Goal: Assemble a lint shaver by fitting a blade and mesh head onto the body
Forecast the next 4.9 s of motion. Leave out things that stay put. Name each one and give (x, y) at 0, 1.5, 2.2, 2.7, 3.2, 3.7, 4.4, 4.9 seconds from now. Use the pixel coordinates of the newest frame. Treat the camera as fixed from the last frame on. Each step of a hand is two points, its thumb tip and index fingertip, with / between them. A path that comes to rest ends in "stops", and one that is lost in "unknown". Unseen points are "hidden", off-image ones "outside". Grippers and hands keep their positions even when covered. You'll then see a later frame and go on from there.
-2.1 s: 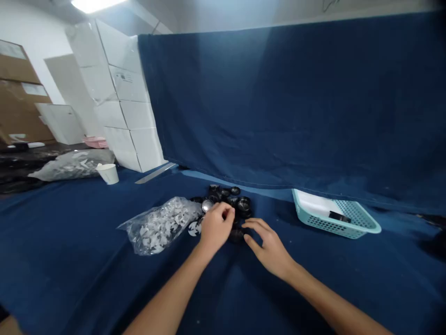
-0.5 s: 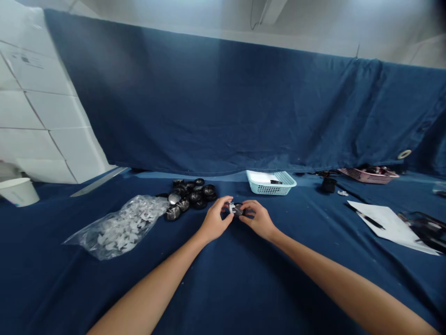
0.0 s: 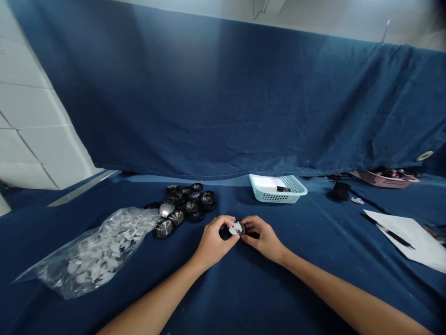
black lint shaver body: (283, 189) (273, 188) (285, 203) (272, 261) (271, 268) (271, 264) stops
left hand: (236, 235)/(232, 230) (238, 237)/(242, 225) (238, 232)/(241, 229) (236, 229)/(237, 229) (235, 228)/(237, 225) (236, 229)/(238, 228) stops
right hand: (243, 237)/(242, 225) (277, 184)/(282, 187) (293, 202)/(298, 188) (281, 253)/(275, 229) (285, 240)/(273, 232) (267, 180)/(269, 181) (263, 190)/(264, 191) (267, 180)/(268, 181)

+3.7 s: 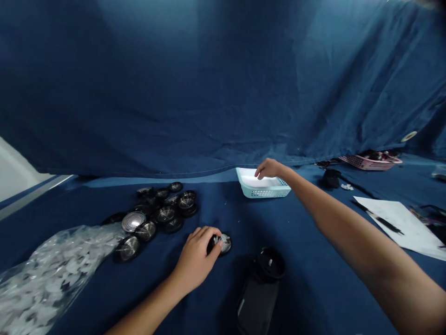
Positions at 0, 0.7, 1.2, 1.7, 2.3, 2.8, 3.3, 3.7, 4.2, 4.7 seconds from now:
black lint shaver body: (261, 288) (261, 288) (261, 288) (261, 288) (261, 288) (261, 288) (261, 288) (261, 288) (259, 292) (243, 271)
tiny black plastic piece: hidden hidden (252, 175) (257, 173) (260, 169) (261, 167) (260, 172) (259, 185) stops
right hand: (255, 176)/(257, 176) (251, 186)/(252, 187) (254, 177)/(256, 177) (258, 177)/(254, 171) (260, 170)/(255, 170) (263, 170)/(261, 167) (263, 173)/(260, 172) (269, 180)/(261, 172) (272, 258)/(257, 253) (251, 243)/(248, 249)

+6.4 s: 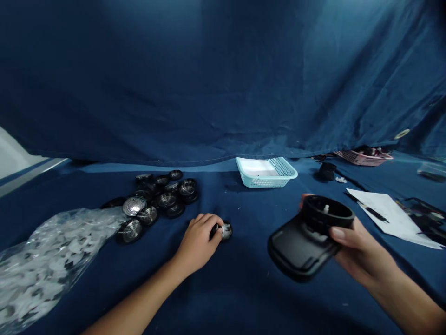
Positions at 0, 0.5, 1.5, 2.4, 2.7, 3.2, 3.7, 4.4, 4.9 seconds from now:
black lint shaver body: (310, 238) (292, 242) (277, 224) (272, 216) (271, 217) (267, 218) (265, 218) (258, 210) (257, 216)
left hand: (219, 228)/(224, 228) (220, 226)/(223, 226) (220, 226)/(223, 226) (219, 227)/(223, 226) (219, 227)/(223, 226) (226, 223)/(228, 221) (272, 235)/(253, 210) (236, 200)/(251, 217) (254, 220)/(260, 230)
right hand: (315, 227)/(305, 195) (312, 239)/(300, 201) (286, 216)/(283, 199) (283, 224)/(276, 192) (281, 224)/(280, 188) (276, 203)/(274, 199) (305, 207)/(287, 189) (270, 221)/(267, 223) (282, 208)/(261, 214)

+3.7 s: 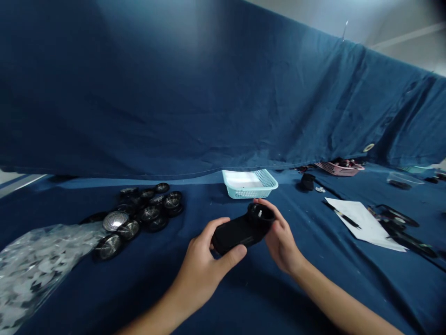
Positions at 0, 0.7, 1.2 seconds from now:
black lint shaver body: (242, 229) (236, 221) (236, 226)
left hand: (243, 244)/(231, 221) (213, 212)/(229, 228) (228, 230)/(237, 241)
right hand: (272, 217)/(261, 201) (250, 232)/(248, 234) (258, 219)/(239, 226)

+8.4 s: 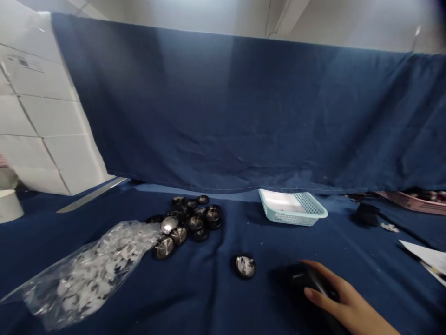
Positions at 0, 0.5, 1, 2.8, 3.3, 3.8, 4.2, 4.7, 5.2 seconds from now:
black lint shaver body: hidden (321, 272) (338, 259) (325, 267) (313, 235) stops
black lint shaver body: hidden hidden hidden (286, 201) (286, 201) (280, 202) (313, 178) (321, 233) (312, 272)

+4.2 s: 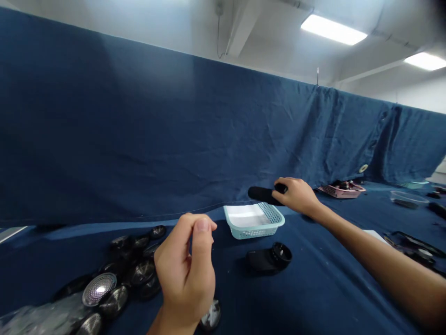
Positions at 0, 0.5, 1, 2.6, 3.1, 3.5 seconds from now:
black lint shaver body: (270, 258) (270, 258) (270, 258) (273, 235) (278, 244) (281, 230)
black lint shaver body: (268, 195) (276, 272) (275, 318) (288, 334) stops
left hand: (200, 221)/(215, 233) (274, 275)/(271, 253) outside/(277, 305) unknown
right hand: (275, 188)/(272, 190) (272, 250)/(263, 246) (277, 234)/(280, 218) (285, 237)/(280, 227) (286, 237)/(283, 232) (289, 230)/(285, 243)

